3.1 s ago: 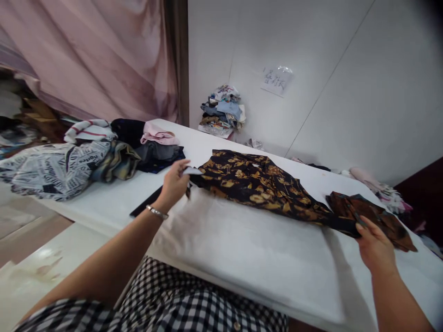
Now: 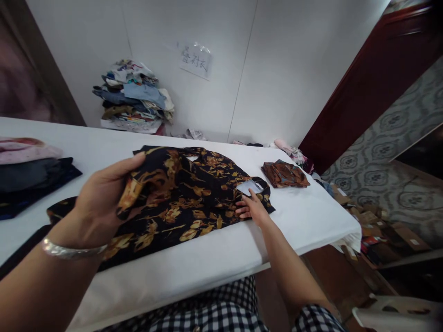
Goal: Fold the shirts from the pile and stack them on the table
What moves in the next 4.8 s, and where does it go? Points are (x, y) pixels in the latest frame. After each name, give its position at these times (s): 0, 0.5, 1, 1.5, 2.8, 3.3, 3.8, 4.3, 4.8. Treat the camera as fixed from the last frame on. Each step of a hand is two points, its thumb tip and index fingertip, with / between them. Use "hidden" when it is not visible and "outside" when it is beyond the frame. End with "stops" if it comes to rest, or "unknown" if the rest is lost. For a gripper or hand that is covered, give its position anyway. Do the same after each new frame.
black shirt with gold floral print: (188, 201) (178, 202) (179, 204) (179, 203) (202, 205) (206, 206) (200, 207) (198, 212) (197, 215)
right hand: (242, 196)/(250, 190) (259, 215)/(254, 202) (268, 203)/(260, 200) (268, 216)/(263, 203) (220, 216)/(216, 201) (217, 218)/(214, 204) (218, 209)/(214, 201) (202, 154)/(203, 154) (195, 187)/(196, 191)

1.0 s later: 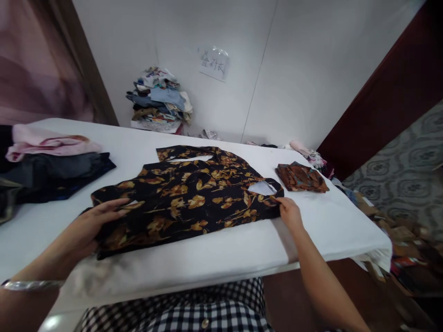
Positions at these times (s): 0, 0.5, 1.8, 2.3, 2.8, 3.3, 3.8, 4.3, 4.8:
black shirt with gold floral print: (194, 198) (194, 197) (215, 201) (218, 203) (213, 202) (210, 207) (210, 210) (208, 216) (211, 205)
right hand: (280, 205)/(273, 200) (281, 218)/(275, 205) (232, 213)/(228, 198) (228, 214)/(226, 201) (230, 206)/(226, 198) (216, 153)/(217, 153) (209, 183)/(209, 187) (184, 165)/(187, 165) (248, 91)/(247, 90)

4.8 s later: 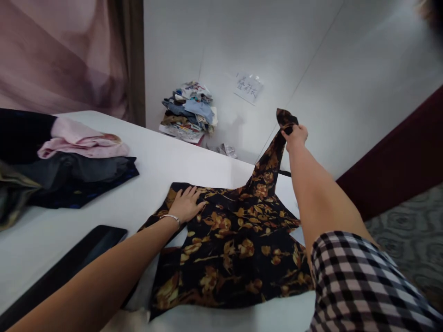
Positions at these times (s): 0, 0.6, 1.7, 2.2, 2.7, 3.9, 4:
black shirt with gold floral print: (234, 242) (245, 242) (247, 237) (248, 245) (236, 240) (231, 242) (231, 242)
left hand: (205, 202)/(202, 191) (214, 190)/(210, 187) (207, 186)/(208, 182) (212, 196)/(210, 193) (215, 192)/(208, 191) (207, 184)/(206, 182) (207, 184)/(206, 182)
right hand: (294, 124)/(294, 123) (335, 135)/(335, 136) (370, 140)/(374, 143) (338, 136)/(339, 137) (280, 185)/(282, 183) (282, 197)/(280, 198) (276, 200)/(275, 201)

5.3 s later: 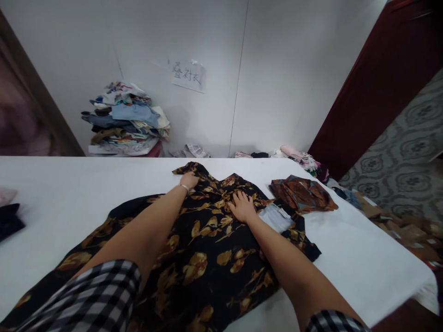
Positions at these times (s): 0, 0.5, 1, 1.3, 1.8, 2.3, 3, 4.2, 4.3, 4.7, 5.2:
black shirt with gold floral print: (208, 244) (197, 262) (188, 271) (182, 284) (191, 277) (196, 263) (179, 294) (177, 302) (169, 313) (158, 320) (159, 319)
left hand: (205, 180)/(200, 181) (184, 213)/(185, 205) (185, 279)/(189, 279) (216, 236)/(213, 239) (174, 213)/(183, 206) (145, 208)/(153, 203) (104, 267)/(119, 265) outside/(102, 315) outside outside outside

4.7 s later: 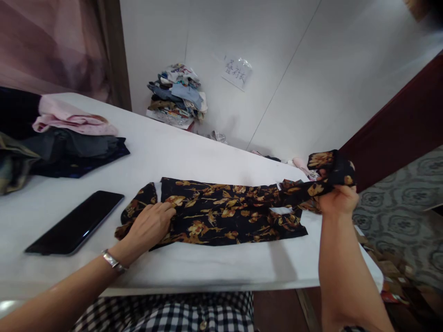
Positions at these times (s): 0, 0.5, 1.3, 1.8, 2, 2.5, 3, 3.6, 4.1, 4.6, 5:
black shirt with gold floral print: (225, 213) (224, 214) (217, 212) (218, 215) (214, 216) (218, 216) (221, 214) (228, 214) (219, 213) (214, 213) (209, 214)
left hand: (168, 217)/(172, 220) (173, 219)/(176, 220) (175, 189)/(170, 189) (169, 187)/(161, 193) unknown
right hand: (332, 184)/(345, 167) (266, 159)/(262, 140) (254, 205)/(254, 199) (262, 202)/(258, 199) (270, 191)/(267, 187) (256, 193)/(256, 188) (246, 195)/(245, 186) (255, 217)/(242, 209) (245, 224)/(237, 214) (276, 197)/(277, 192) (277, 196)/(275, 191)

